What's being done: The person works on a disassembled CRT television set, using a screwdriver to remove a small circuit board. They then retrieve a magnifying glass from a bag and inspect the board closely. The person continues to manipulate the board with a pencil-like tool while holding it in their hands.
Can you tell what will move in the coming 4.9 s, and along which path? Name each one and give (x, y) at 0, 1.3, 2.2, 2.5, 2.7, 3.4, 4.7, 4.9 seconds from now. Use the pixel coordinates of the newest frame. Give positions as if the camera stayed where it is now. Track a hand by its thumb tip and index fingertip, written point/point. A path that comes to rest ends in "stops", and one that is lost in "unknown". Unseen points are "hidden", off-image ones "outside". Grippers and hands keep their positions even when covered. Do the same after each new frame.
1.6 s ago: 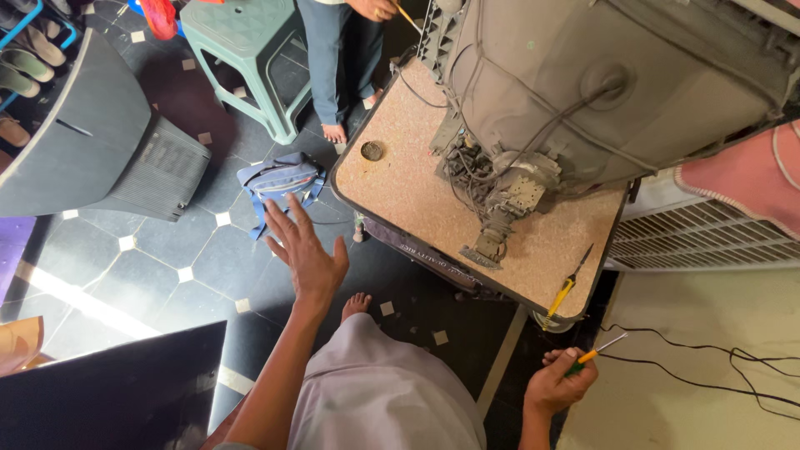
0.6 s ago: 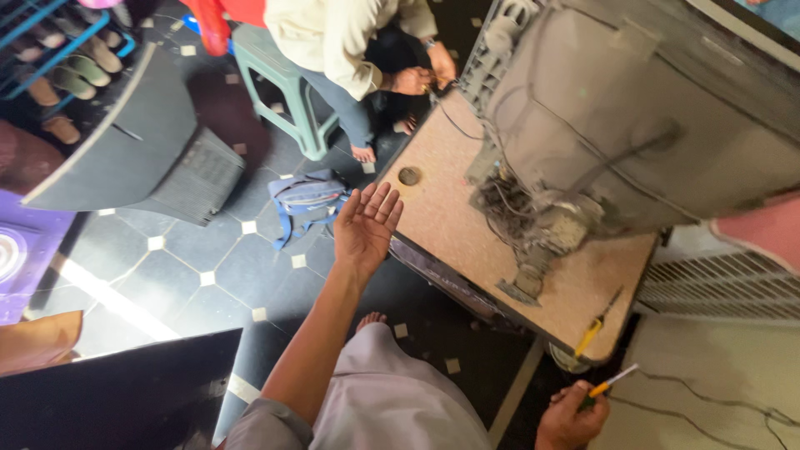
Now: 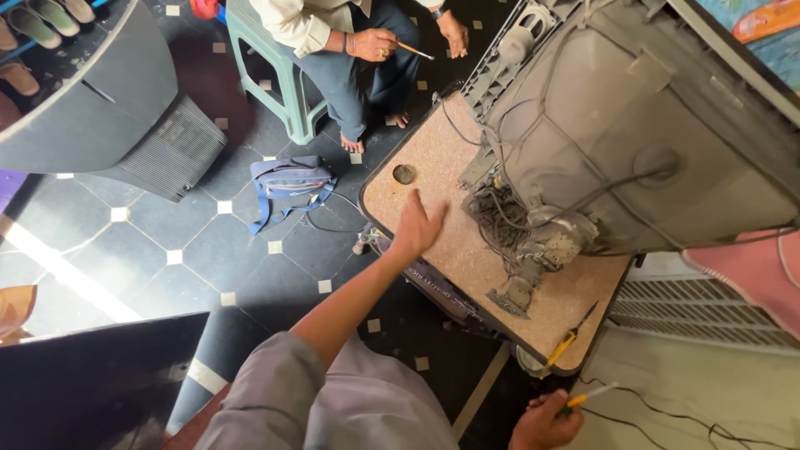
screwdriver with green and yellow handle: (578, 400) (587, 410) (559, 387) (563, 393) (565, 394) (573, 417) outside (583, 411)
left hand: (448, 204)/(412, 187) (383, 261)/(369, 247) (345, 195)/(366, 204) (348, 186)/(377, 195) (338, 164)/(374, 169) (375, 235)/(371, 192) (485, 374)/(486, 355) (539, 364)/(536, 352)
right hand: (564, 388)/(556, 395) (573, 400)/(567, 406) (555, 383)/(540, 383) (560, 389)/(546, 386) (559, 390)/(545, 387) (567, 408)/(552, 407) outside (578, 424)/(577, 408)

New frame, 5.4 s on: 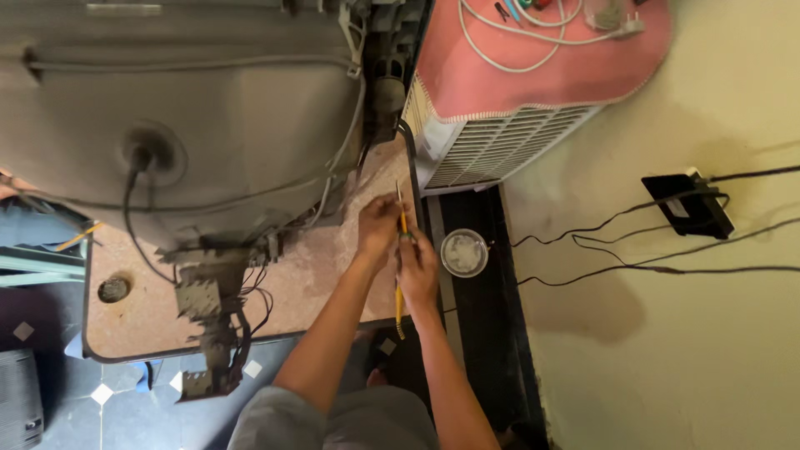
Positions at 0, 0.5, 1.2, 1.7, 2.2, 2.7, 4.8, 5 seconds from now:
screwdriver with green and yellow handle: (404, 221) (396, 155) (395, 156) (399, 177) (391, 155) (397, 190) (411, 167) (412, 159)
left hand: (398, 206)/(402, 199) (392, 158)/(394, 149) (391, 155)/(395, 147) (393, 152)/(394, 145) (394, 155)/(388, 153) (389, 155)/(388, 152) (378, 147)/(387, 144) (371, 147)/(380, 143)
right hand: (405, 240)/(403, 226) (400, 172)/(396, 159) (398, 170)/(392, 160) (407, 170)/(396, 170) (399, 171)/(389, 166) (411, 178)/(398, 174) (424, 177)/(419, 187) (414, 176)/(410, 185)

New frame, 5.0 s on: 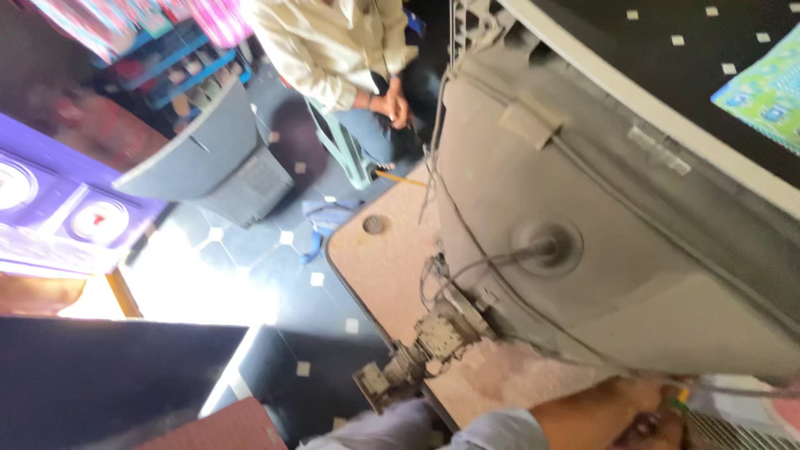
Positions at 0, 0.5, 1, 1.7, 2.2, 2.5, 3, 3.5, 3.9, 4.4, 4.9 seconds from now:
screwdriver with green and yellow handle: (682, 396) (669, 380) (672, 385) (661, 385) (667, 388) (665, 394) (619, 444) outside outside outside outside
small green circuit board with ribbon cable: hidden hidden hidden hidden hidden hidden (662, 400) (554, 417) (474, 415) (441, 405) (446, 394)
left hand: (643, 333)/(653, 336) (643, 351)/(653, 355) (638, 348)/(647, 350) (676, 345)/(688, 349) (667, 347)/(674, 349) (658, 353)/(668, 356) (630, 390)/(656, 382) (544, 382)/(560, 379) (495, 376)/(502, 389) (478, 373)/(479, 385) (488, 377)/(488, 367)
right hand: (665, 410)/(648, 411) (668, 402)/(658, 403) (670, 398)/(665, 405) (668, 401)/(650, 400) (668, 401)/(662, 405) (663, 407)/(654, 408) outside outside outside outside outside

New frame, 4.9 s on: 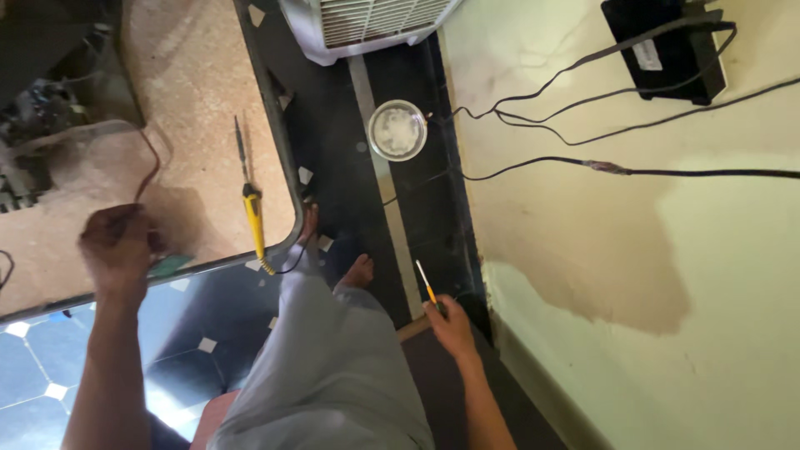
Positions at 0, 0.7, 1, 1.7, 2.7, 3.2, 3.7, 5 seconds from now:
screwdriver with green and yellow handle: (431, 294) (397, 129) hidden hidden (369, 128) (325, 260) (220, 341) outside
small green circuit board with ribbon cable: (168, 265) hidden hidden hidden (119, 273) stops
left hand: (142, 216)/(138, 207) (281, 191)/(274, 183) (334, 184)/(330, 179) (353, 188)/(349, 184) (336, 191)/(352, 183) (282, 191)/(291, 186) outside (41, 362)/(29, 342)
right hand: (427, 303)/(433, 304) (400, 108)/(400, 107) (422, 98)/(419, 108) (423, 92)/(427, 98) (363, 139)/(372, 128) (325, 301)/(325, 270) (221, 366)/(218, 347) (170, 300)/(176, 284)

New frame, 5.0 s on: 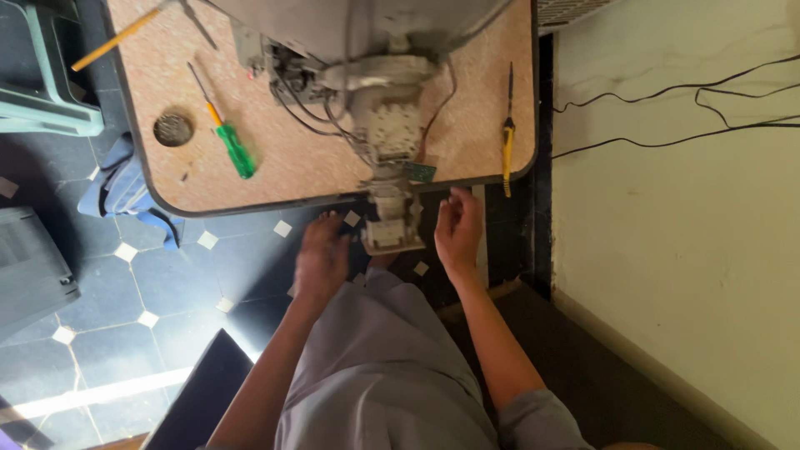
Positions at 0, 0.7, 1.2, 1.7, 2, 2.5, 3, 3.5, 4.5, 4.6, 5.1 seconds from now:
small green circuit board with ribbon cable: (420, 172) (435, 200) (432, 237) (367, 283) (287, 302) (340, 307) (442, 260) hidden hidden hidden hidden
left hand: (342, 240)/(338, 221) (417, 215)/(421, 193) (417, 254)/(414, 226) (347, 298)/(349, 270) (261, 315)/(271, 284) (325, 299)/(339, 278) (427, 262)/(435, 244) (381, 172)/(384, 170) (356, 98)/(361, 96) (359, 94)/(366, 100) (394, 183)/(397, 181)
right hand: (445, 204)/(453, 190) (452, 195)/(447, 186) (451, 227)/(442, 220) (388, 275)/(377, 267) (330, 306)/(322, 301) (422, 146)/(419, 144) (414, 122)/(415, 117) (374, 82)/(372, 76) (383, 81)/(377, 76) (383, 81)/(377, 75) (478, 106)/(475, 103)

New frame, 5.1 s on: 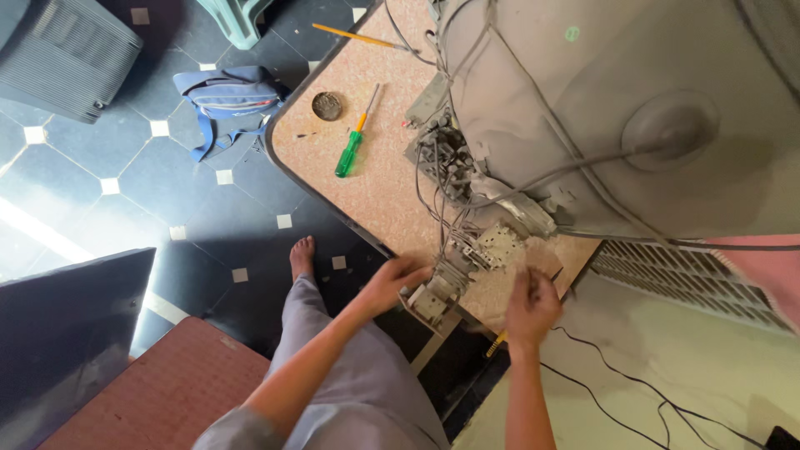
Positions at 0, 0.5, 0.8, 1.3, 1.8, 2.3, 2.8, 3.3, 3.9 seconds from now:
small green circuit board with ribbon cable: hidden (159, 296) (7, 246) outside outside outside outside outside outside
left hand: (425, 273)/(425, 274) (155, 284)/(165, 272) outside outside outside outside outside outside outside
right hand: (523, 276)/(522, 273) (334, 288)/(322, 303) (172, 222)/(210, 243) outside outside outside outside outside outside

